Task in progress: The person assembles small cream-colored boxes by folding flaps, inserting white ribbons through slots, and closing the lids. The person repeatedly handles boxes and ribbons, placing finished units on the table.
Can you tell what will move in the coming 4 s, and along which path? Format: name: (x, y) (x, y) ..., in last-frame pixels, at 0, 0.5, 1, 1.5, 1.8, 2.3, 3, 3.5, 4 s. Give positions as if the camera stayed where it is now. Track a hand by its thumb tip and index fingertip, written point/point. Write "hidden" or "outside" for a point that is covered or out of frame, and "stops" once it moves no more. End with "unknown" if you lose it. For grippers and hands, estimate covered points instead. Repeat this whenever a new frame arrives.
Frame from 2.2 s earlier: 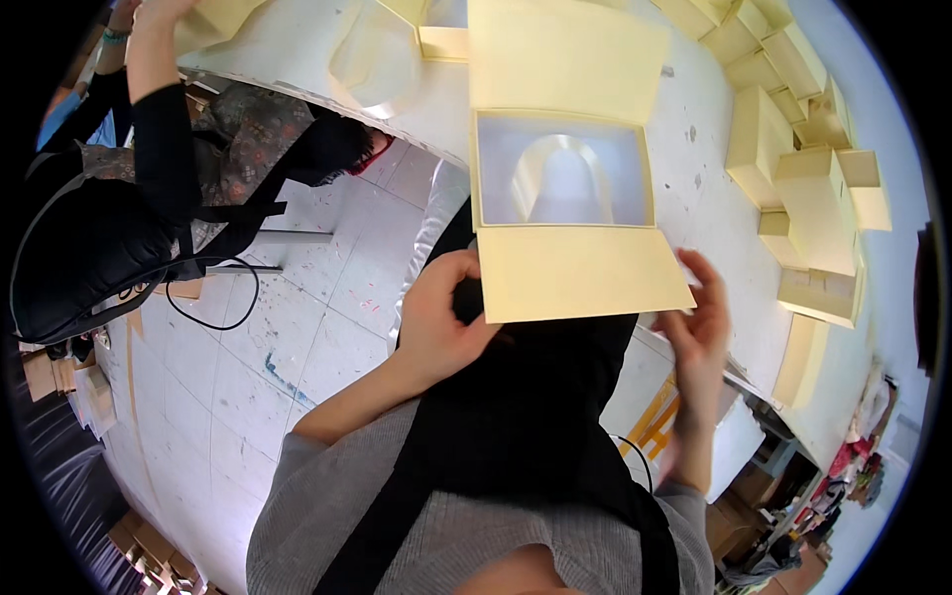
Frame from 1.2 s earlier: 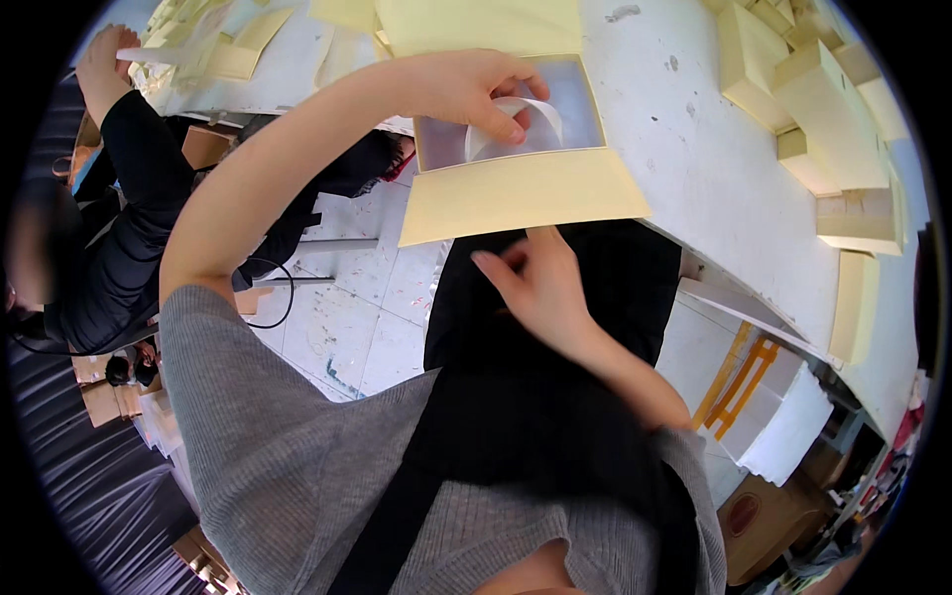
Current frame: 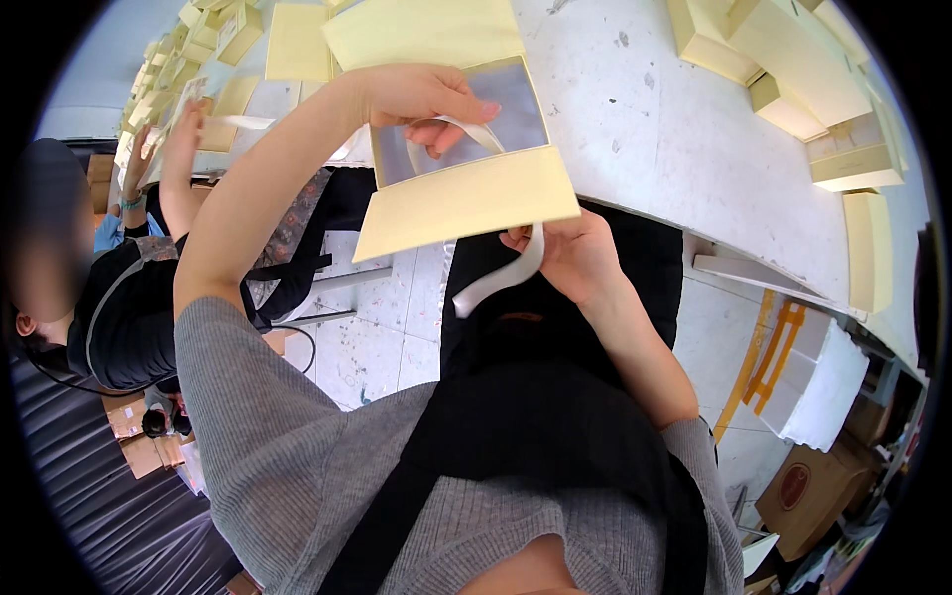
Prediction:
cream gift box with floral lid: (464, 131) (463, 131) (443, 124) (414, 128) (474, 100) (410, 68) (366, 18) (371, 8) (371, 8)
white satin ribbon: (479, 134) (490, 140) (460, 92) (409, 110) (478, 87) (450, 199) (370, 139) (366, 125) (366, 125)
cream gift box with floral lid: (803, 62) (803, 62) (803, 62) (803, 62) (803, 62) (803, 62) (729, 49) (648, 128) (655, 194)
left hand: (491, 118)/(443, 155) (483, 144)/(503, 136) (465, 66)/(484, 76) (317, 119)/(343, 87) (354, 135)/(363, 99) (363, 78)/(348, 78) outside (603, 164)/(578, 81) (635, 163)/(605, 75)
right hand: (536, 209)/(514, 204) (561, 231)/(552, 240) (492, 202)/(501, 169) (553, 199)/(566, 147) (551, 147)/(559, 89) (463, 135)/(456, 109) (766, 78)/(736, 21) (701, 149)/(710, 99) (622, 93)/(620, 96)

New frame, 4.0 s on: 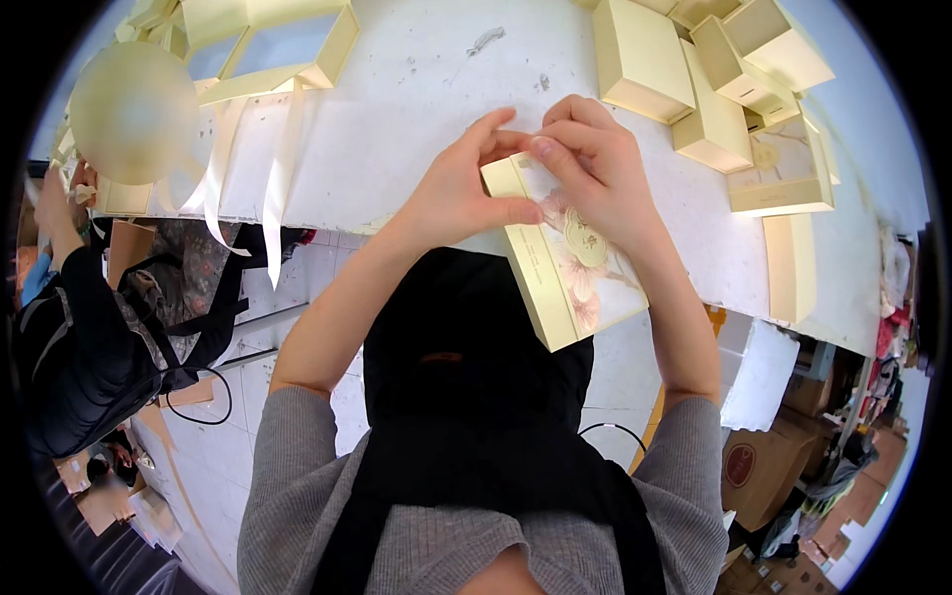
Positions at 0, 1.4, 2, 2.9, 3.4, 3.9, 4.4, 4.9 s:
cream gift box with floral lid: (565, 250) (490, 168) (500, 159) stops
white satin ribbon: hidden hidden (500, 157) (93, 169) outside (342, 45) (467, 137) (486, 143)
left hand: (546, 222)/(519, 122) (428, 221)/(456, 207) (427, 250)/(448, 229) unknown
right hand: (535, 149)/(533, 150) (561, 189)/(533, 110) (542, 60)/(567, 71) unknown

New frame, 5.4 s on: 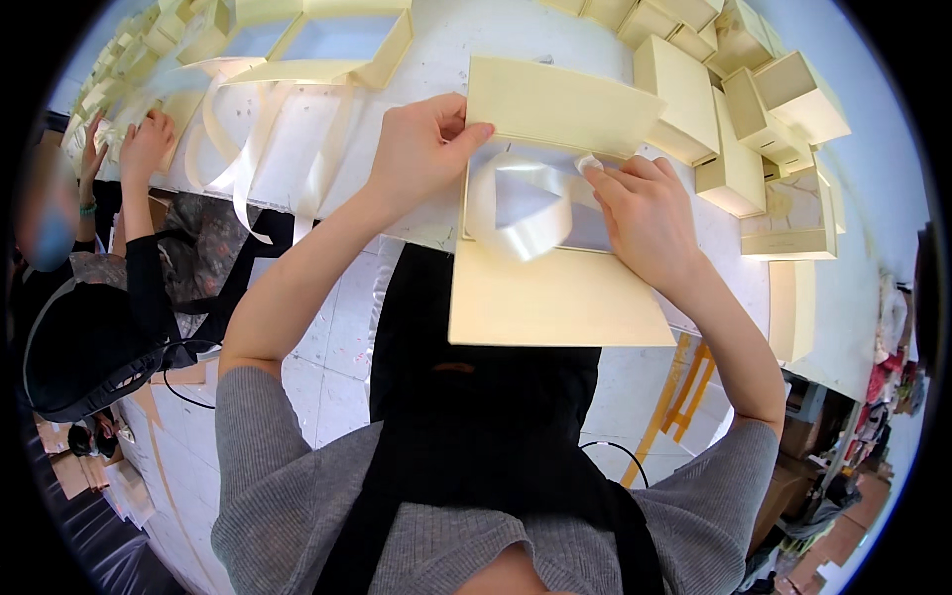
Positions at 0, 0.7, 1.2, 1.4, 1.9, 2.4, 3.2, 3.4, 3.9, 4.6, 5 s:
cream gift box with floral lid: (547, 201) (547, 229) (543, 231) (546, 232) (546, 235) (547, 233) (559, 269) (555, 276) (564, 264) (578, 269) (575, 266)
white satin ribbon: (524, 216) (535, 258) (531, 261) (534, 262) (532, 262) (531, 257) (548, 287) (548, 294) (556, 267) (607, 217) (624, 225)
left hand: (487, 129)/(482, 124) (479, 164)/(467, 164) (476, 172)/(466, 173) (479, 172)/(468, 172) (481, 172)/(472, 171) (480, 172)/(471, 171) (562, 172)/(583, 168) (546, 180)/(561, 176) (416, 92)/(426, 76) (550, 267)/(565, 252) (604, 280)/(634, 249)
right hand: (601, 194)/(591, 174) (617, 230)/(618, 229) (611, 243)/(598, 209) (611, 239)/(599, 209) (600, 238)/(590, 211) (614, 240)/(605, 214) (605, 242)/(588, 213) (612, 244)/(584, 222) (641, 240)/(628, 234) (622, 214)/(633, 220) (613, 196)/(635, 220)

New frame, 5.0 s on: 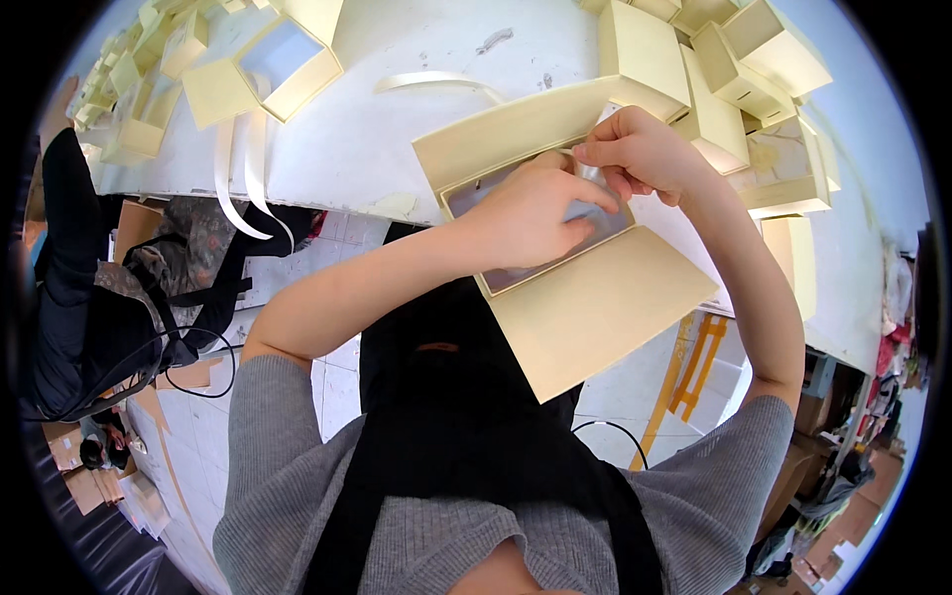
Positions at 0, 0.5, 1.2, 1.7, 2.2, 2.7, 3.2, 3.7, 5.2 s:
cream gift box with floral lid: (543, 223) (552, 227) (544, 211) (541, 193) (540, 190) (546, 207) (516, 200) (531, 204) (543, 198)
white satin ribbon: (591, 178) (621, 185) (597, 195) (585, 151) (375, 153) (420, 124) (483, 155) (520, 237) (507, 227)
left hand: (576, 238)/(607, 205) (573, 206)/(589, 174) (574, 160)/(588, 148) (614, 168)/(575, 117) (266, 213)/(270, 164) (511, 106)/(535, 105) (476, 85)/(481, 62) (471, 146)/(442, 116) (460, 143)/(468, 137)
right hand: (578, 152)/(603, 174) (572, 136)/(585, 153) (605, 199)/(606, 166) (594, 135)/(584, 130) (600, 158)/(597, 161) (595, 140)/(547, 80) (526, 183)/(501, 100) (539, 176)/(550, 200) (510, 187)/(531, 201)

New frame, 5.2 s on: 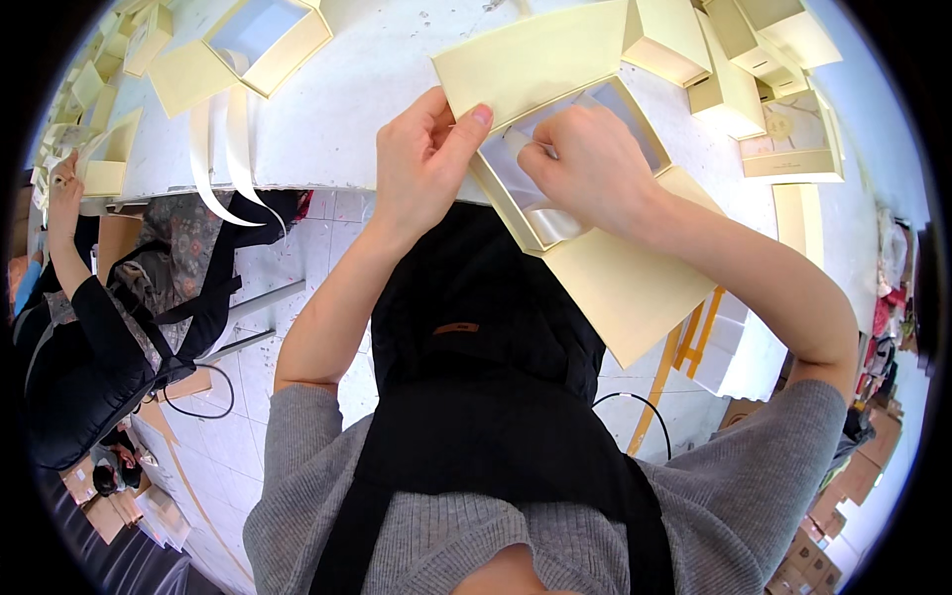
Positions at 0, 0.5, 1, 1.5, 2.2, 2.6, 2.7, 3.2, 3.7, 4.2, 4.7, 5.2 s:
cream gift box with floral lid: (573, 167) (563, 173) (569, 165) (559, 144) (330, 80) (301, 113) (289, 115) (216, 34) stops
white satin ribbon: (538, 201) (531, 218) (539, 133) (523, 119) (221, 124) (247, 189) (251, 183) (229, 85) stops
cream gift box with floral lid: (666, 39) (666, 39) (666, 39) (666, 39) (666, 39) (666, 39) (666, 39) (547, 77) (530, 131) (525, 105) (527, 196) (532, 151)
left hand: (479, 107)/(483, 100) (459, 143)/(482, 129) outside (386, 43)/(385, 2) (208, 132)/(245, 80) (253, 101)/(239, 79) (237, 102)/(222, 80) (166, 34)/(162, 14) (462, 220)/(432, 179) (434, 105)/(423, 69) (415, 196)/(427, 150) (467, 166)/(451, 101)
right hand: (534, 155)/(555, 169) (517, 156)/(533, 166) (600, 337)/(582, 287) (644, 272)/(612, 255) (425, 78)/(399, 98) (364, 17)/(322, 32) outside (586, 140)/(583, 82) (567, 187)/(614, 161) (601, 167)/(606, 156) (626, 252)/(627, 184) (655, 138)/(618, 115)

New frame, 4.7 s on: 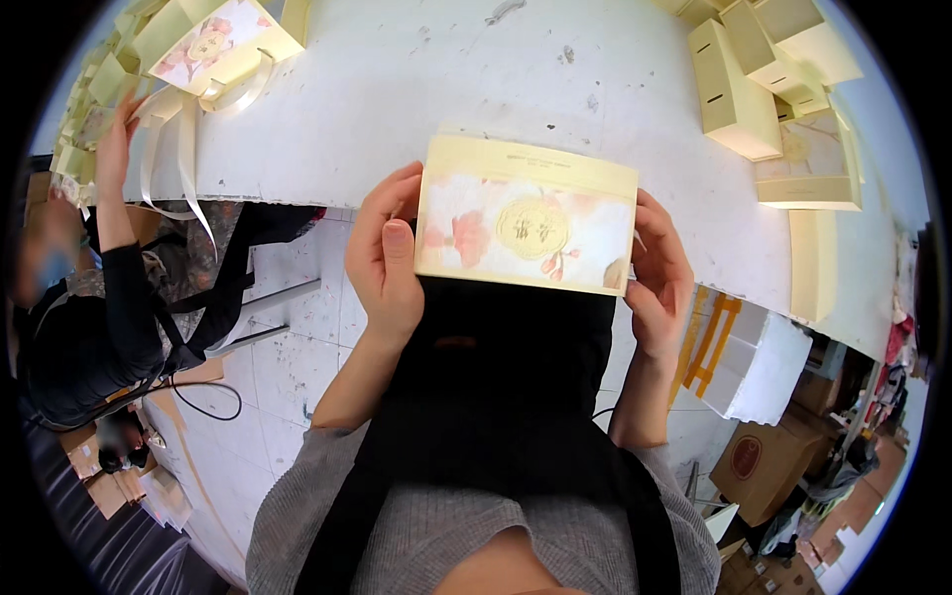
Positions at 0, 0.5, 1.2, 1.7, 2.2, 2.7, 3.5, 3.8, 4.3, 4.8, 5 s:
cream gift box with floral lid: (527, 216) (534, 170) (526, 197) (542, 176) (540, 163) (550, 154) (550, 154) (550, 154) (550, 154) (514, 177) (537, 202)
white satin ribbon: hidden hidden hidden (534, 178) (534, 178) (552, 74) (583, 67) (576, 29) (606, 102) (574, 162) (532, 189)
left hand: (408, 218)/(423, 171) (461, 189)/(448, 122) (434, 252)/(412, 271) (436, 256)/(411, 278) (434, 241)/(421, 261) outside (625, 31)/(618, 52) (596, 25)/(602, 35) (581, 48)/(591, 49) (542, 339)/(548, 215) (545, 336)/(538, 240)
right hand: (623, 278)/(628, 208) (658, 161)/(623, 134) (566, 252)/(558, 142) (553, 97)/(498, 37) (596, 157)/(560, 139) outside outside outside (600, 113)/(588, 109) (597, 178)/(587, 164) (611, 201)/(600, 197)

